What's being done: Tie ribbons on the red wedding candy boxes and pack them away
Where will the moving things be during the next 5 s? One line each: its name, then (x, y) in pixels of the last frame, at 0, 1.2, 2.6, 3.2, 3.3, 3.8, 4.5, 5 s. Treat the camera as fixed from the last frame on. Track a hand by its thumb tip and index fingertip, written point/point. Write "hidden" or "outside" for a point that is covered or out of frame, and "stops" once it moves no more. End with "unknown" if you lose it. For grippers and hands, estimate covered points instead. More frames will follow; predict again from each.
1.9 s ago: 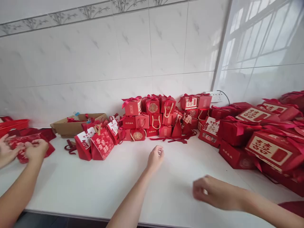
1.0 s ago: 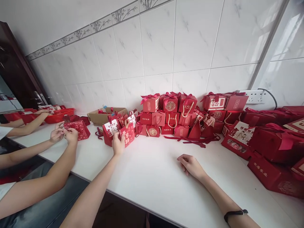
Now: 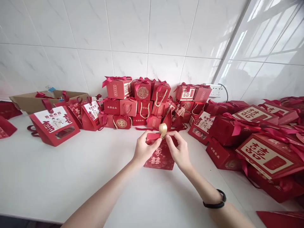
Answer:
red floral candy box with gold ribbon loop: (160, 153) (163, 159) (167, 163) stops
left hand: (161, 139)/(158, 137) (165, 141)/(164, 147) (170, 150)/(172, 152) (172, 149)/(171, 149) (172, 149)/(171, 150) (172, 149)/(172, 150) (170, 147)/(170, 150) (169, 147)/(169, 149)
right hand: (167, 136)/(164, 138) (171, 142)/(170, 147) (174, 144)/(174, 131) (174, 144)/(175, 140) (174, 145)/(176, 141) (177, 142)/(178, 145) (173, 144)/(173, 146) (174, 144)/(172, 144)

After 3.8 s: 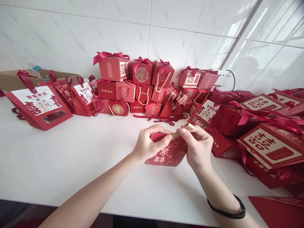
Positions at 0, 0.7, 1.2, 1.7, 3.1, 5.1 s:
red floral candy box with gold ribbon loop: (167, 151) (165, 151) (166, 151) (165, 151) (166, 153) (165, 140)
right hand: (179, 129)/(180, 132) (174, 131)/(173, 133) (175, 131)/(173, 131) (174, 131)/(172, 132) (174, 134)/(170, 132) (176, 125)/(170, 129)

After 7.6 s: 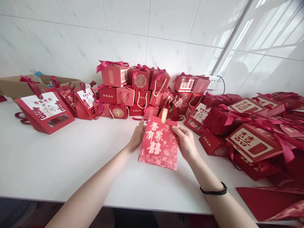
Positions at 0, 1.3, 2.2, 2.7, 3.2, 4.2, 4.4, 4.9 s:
red hexagonal candy box with red bow: (114, 75) (114, 75) (114, 75) (114, 75) (114, 75) (113, 71) (113, 70) (120, 67)
left hand: (145, 120)/(148, 132) (161, 144)/(159, 145) (156, 138)/(155, 140) (158, 143)/(158, 143) (154, 142)/(157, 146) (120, 79)/(98, 73) (121, 81)/(97, 71) (129, 81)/(104, 67)

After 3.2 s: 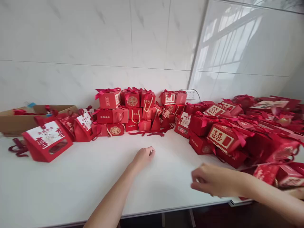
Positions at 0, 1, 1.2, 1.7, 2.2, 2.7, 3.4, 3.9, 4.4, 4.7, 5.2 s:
red hexagonal candy box with red bow: (110, 99) (110, 97) (110, 96) (117, 94) (157, 134) (156, 143) (154, 141) (155, 139) (154, 140) (157, 147) (156, 149)
left hand: (152, 152)/(155, 155) (116, 102)/(97, 100) (117, 104)/(96, 98) (124, 104)/(104, 97) (154, 148)/(148, 138) (146, 136)/(148, 133) (145, 138)/(144, 129) (149, 141)/(147, 140) (143, 136)/(144, 135) (147, 137)/(147, 138) (149, 136)/(146, 141)
right hand: (192, 181)/(204, 182) (152, 147)/(152, 151) (152, 147)/(152, 151) (151, 146)/(152, 151) (165, 133)/(161, 133) (165, 136)/(159, 138) (162, 135)/(164, 139) (164, 135)/(165, 139) (162, 137)/(163, 141) (162, 135)/(164, 140) (163, 136)/(166, 141)

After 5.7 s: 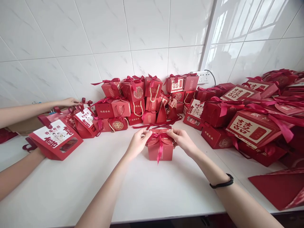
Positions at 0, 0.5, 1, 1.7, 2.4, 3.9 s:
red hexagonal candy box with red bow: (160, 146) (161, 142) (161, 140) (157, 135) (155, 137) (154, 137)
left hand: (153, 131)/(150, 137) (152, 130)/(148, 137) (155, 133)/(151, 140) (151, 135)/(147, 134) (157, 137)/(149, 128) (156, 136)/(147, 128)
right hand: (164, 130)/(167, 138) (167, 128)/(172, 136) (162, 137)/(169, 137) (163, 135)/(171, 141) (159, 142)/(163, 145) (172, 153)/(181, 157)

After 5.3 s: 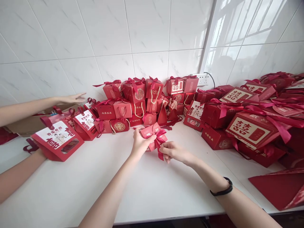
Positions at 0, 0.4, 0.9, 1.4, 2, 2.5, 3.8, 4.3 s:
right hand: (158, 150)/(165, 155) (164, 160)/(168, 161) (170, 134)/(173, 140) (164, 134)/(168, 141) (163, 136)/(168, 141) (165, 133)/(169, 139) (167, 133)/(170, 139) (166, 133)/(169, 135)

